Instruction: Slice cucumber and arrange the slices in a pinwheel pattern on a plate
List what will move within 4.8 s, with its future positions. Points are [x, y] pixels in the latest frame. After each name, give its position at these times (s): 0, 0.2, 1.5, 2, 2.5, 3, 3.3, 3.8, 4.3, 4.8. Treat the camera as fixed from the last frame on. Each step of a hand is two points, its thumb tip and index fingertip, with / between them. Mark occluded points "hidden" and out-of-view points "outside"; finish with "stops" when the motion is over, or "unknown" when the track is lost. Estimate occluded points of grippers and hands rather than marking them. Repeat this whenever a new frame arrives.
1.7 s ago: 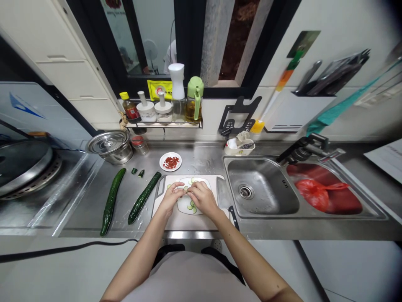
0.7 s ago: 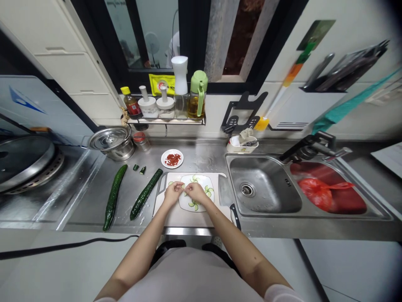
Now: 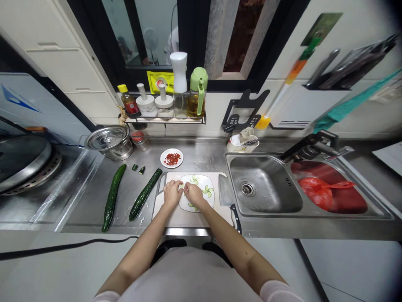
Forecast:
thin cucumber slice: hidden hidden hidden [171, 184] [171, 183] [171, 184] [171, 183] [172, 183] [186, 189] [187, 188]
left hand: [181, 188]/[183, 184] [181, 188]/[182, 185] [182, 188]/[183, 184] [170, 184]/[170, 180] [171, 185]/[169, 182] [171, 186]/[170, 182] [170, 186]/[168, 181] [171, 186]/[172, 182] [187, 190]/[184, 182] [186, 185]/[186, 182]
right hand: [186, 189]/[186, 189] [186, 191]/[185, 189] [186, 192]/[185, 192] [197, 187]/[195, 185] [203, 190]/[200, 190] [200, 190]/[197, 190] [201, 191]/[198, 190] [201, 193]/[198, 193] [188, 187]/[186, 188] [190, 188]/[188, 188]

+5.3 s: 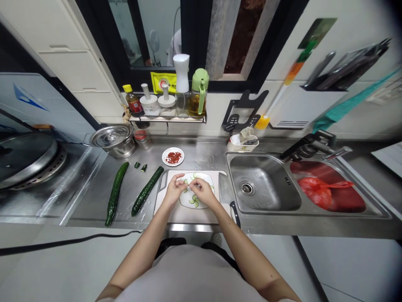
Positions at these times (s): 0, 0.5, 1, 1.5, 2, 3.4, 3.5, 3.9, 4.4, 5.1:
left hand: [189, 184]/[184, 175] [187, 183]/[186, 174] [184, 178]/[182, 177] [180, 185]/[180, 185] [180, 187]/[180, 186] [183, 185]/[182, 183] stops
right hand: [191, 184]/[190, 187] [190, 184]/[190, 187] [186, 180]/[188, 182] [187, 183]/[186, 184] [188, 183]/[187, 185] [189, 185]/[191, 184] [189, 185]/[191, 184] [199, 178]/[200, 179] [210, 185]/[213, 186] [215, 181]/[217, 185]

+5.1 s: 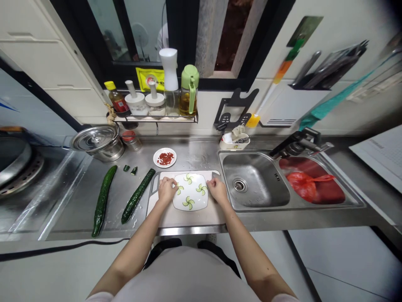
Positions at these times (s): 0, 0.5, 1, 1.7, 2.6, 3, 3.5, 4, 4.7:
small red chili piece: hidden hidden hidden hidden hidden [172, 156] [189, 163] [189, 167] [188, 176]
left hand: [176, 186]/[176, 185] [173, 183]/[173, 183] [169, 178]/[169, 177] [158, 157]/[158, 156] [158, 155]/[158, 156] [173, 157]/[174, 157] [185, 165]/[186, 164] [187, 168]/[187, 166] [185, 176]/[184, 176]
right hand: [209, 181]/[210, 185] [207, 185]/[209, 190] [202, 193]/[204, 198] [205, 191]/[206, 195] [208, 190]/[208, 193] [201, 181]/[202, 185] [191, 164]/[190, 165] [191, 167]/[191, 169] [192, 176]/[191, 178]

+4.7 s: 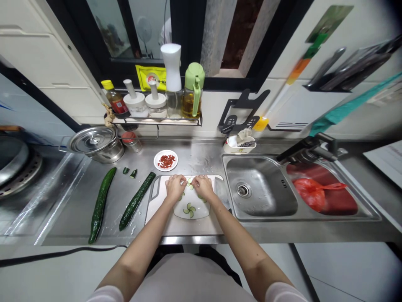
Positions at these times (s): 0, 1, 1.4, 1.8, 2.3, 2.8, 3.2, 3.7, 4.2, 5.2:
left hand: [186, 181]/[185, 181] [189, 182]/[188, 182] [189, 182]/[188, 182] [189, 182]/[188, 182] [182, 178]/[182, 177] [170, 174]/[169, 174] [163, 164]/[164, 163] [166, 161]/[167, 160] [166, 161]/[166, 161] [179, 168]/[177, 166]
right hand: [193, 182]/[193, 184] [193, 182]/[193, 184] [193, 182]/[193, 184] [193, 182]/[193, 184] [198, 179]/[198, 180] [199, 192]/[199, 195] [200, 198]/[199, 201] [200, 201]/[199, 205] [202, 201]/[201, 204] [199, 191]/[198, 194]

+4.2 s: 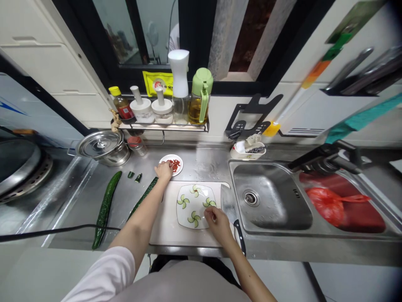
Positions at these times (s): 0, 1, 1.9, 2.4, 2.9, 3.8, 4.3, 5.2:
small red chili piece: hidden [183, 175] [201, 200] [202, 199] [207, 203] stops
left hand: [170, 166]/[171, 165] [183, 175]/[181, 172] [202, 203]/[198, 200] [204, 201]/[201, 197] [204, 204]/[205, 202] [206, 203]/[207, 203] [206, 203]/[207, 202] [192, 199]/[192, 198]
right hand: [207, 211]/[206, 215] [204, 201]/[203, 204] [204, 202]/[200, 202] [215, 199]/[213, 201] [211, 205]/[210, 206] [212, 204]/[211, 204] [211, 204]/[211, 203] [217, 205]/[215, 205]

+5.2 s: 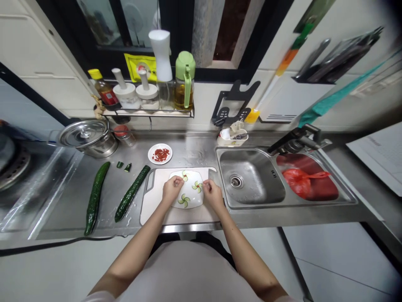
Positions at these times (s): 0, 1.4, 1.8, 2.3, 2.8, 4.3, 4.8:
small red chili piece: hidden hidden hidden [160, 157] [175, 166] [183, 199] [183, 198]
left hand: [182, 181]/[182, 181] [155, 152]/[155, 151] [154, 153]/[155, 154] [162, 155]/[160, 155] [175, 167]/[172, 162] [179, 198]/[182, 196] [179, 198]/[182, 196]
right hand: [205, 185]/[203, 186] [192, 195]/[190, 196] [192, 195]/[190, 195] [191, 191]/[189, 192] [186, 171]/[185, 172] [187, 197]/[187, 202] [187, 197]/[186, 201]

